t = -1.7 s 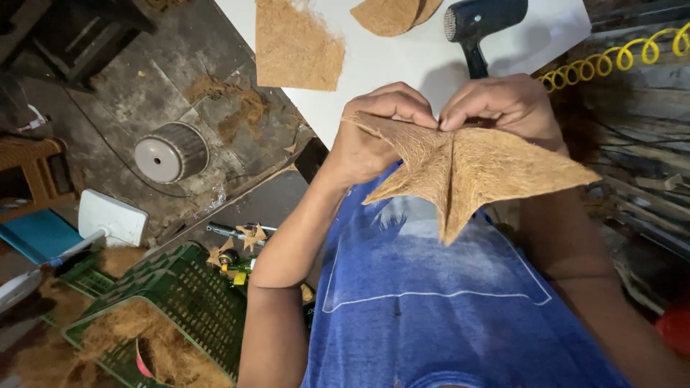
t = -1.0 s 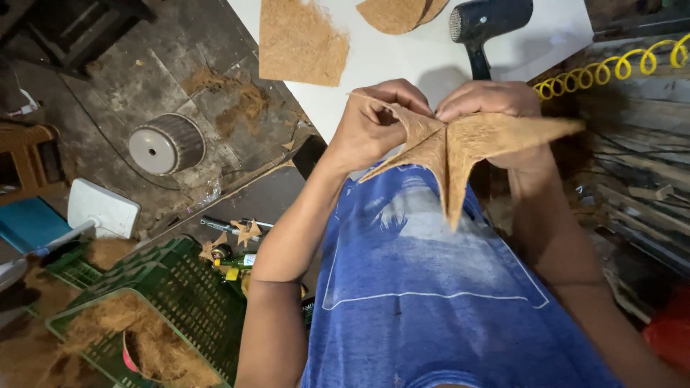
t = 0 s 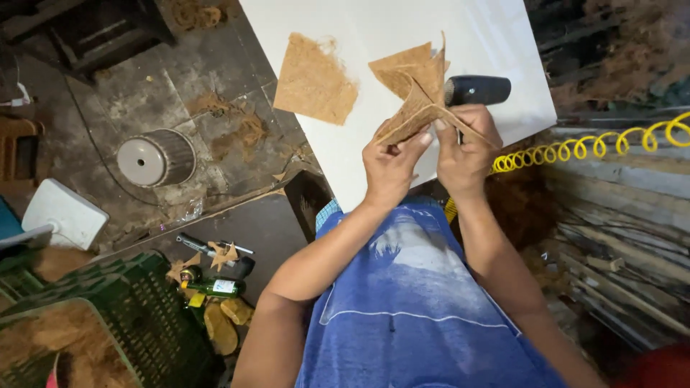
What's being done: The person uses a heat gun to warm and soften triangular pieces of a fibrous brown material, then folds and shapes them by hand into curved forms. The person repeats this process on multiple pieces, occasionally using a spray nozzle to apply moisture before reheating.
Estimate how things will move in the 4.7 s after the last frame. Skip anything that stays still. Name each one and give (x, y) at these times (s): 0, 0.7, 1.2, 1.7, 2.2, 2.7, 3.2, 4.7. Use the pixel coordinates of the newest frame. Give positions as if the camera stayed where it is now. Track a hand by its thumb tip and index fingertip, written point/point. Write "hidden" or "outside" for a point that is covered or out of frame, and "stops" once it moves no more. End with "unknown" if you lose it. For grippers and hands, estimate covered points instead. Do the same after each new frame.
star-shaped folded fiber piece: (426, 106) (435, 101) (454, 81) (422, 129) (420, 170) (427, 172) (419, 176) (418, 184)
left hand: (428, 139)/(414, 119) (383, 135)/(372, 115) (422, 127)/(404, 107) (391, 138)/(388, 142) (390, 169)/(388, 150) (399, 169)/(397, 146) (383, 163)/(398, 150) (399, 171)/(395, 157)
right hand: (444, 113)/(447, 120) (449, 112)/(450, 108) (432, 108)/(440, 106) (489, 95)/(492, 87) (424, 150)/(433, 123) (426, 154)/(435, 123) (418, 164)/(424, 137) (413, 149)/(420, 137)

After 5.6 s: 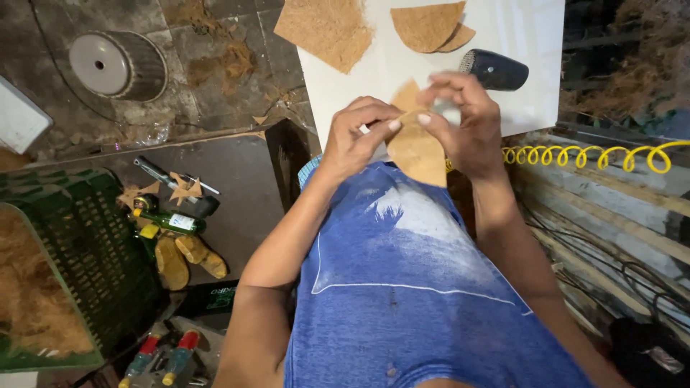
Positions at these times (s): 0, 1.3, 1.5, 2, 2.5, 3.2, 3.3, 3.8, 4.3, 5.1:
star-shaped folded fiber piece: (415, 138) (380, 107) (376, 97) (378, 82) (378, 87) (373, 96) stops
large semicircular fiber piece: (427, 26) (427, 26) (427, 26) (427, 26) (427, 26) outside (481, 10) (524, 86) (545, 106) (612, 114)
small curved fiber piece: (458, 39) (458, 39) (458, 39) (458, 39) (458, 39) (476, 43) (481, 44) (503, 49) (514, 75) hidden
left hand: (402, 122)/(405, 116) (344, 94)/(350, 77) (346, 94)/(349, 76) (349, 82)/(349, 72) (346, 89)/(353, 85) (344, 61)/(342, 44) (376, 39)/(381, 22) (517, 98)/(487, 31) (526, 97)/(508, 49) (419, 12)/outside
right hand: (418, 110)/(431, 75) (402, 106)/(406, 91) (392, 99)/(398, 89) (384, 102)/(388, 77) (391, 93)/(397, 79) (472, 14)/(477, 2) (494, 27)/(506, 17) (528, 106)/(523, 76) (556, 120)/(541, 102) (614, 143)/(618, 126)

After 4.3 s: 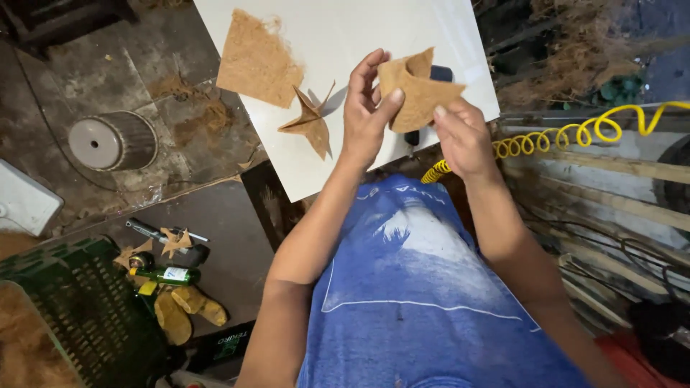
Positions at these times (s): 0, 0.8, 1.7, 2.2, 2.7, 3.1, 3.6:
large semicircular fiber piece: (420, 97) (504, 93) (447, 97) (448, 101) stops
small curved fiber piece: (390, 75) hidden (343, 61) stops
left hand: (398, 92)/(379, 55) (327, 40)/(325, 30) (439, 115)/(434, 77) (443, 107)/(445, 90) (446, 103)/(447, 95) (442, 105)/(443, 89) (432, 108)/(428, 100)
right hand: (439, 107)/(425, 94) (518, 118)/(520, 103) (460, 114)/(467, 100) (467, 98)/(481, 99) (469, 96)/(484, 94) stops

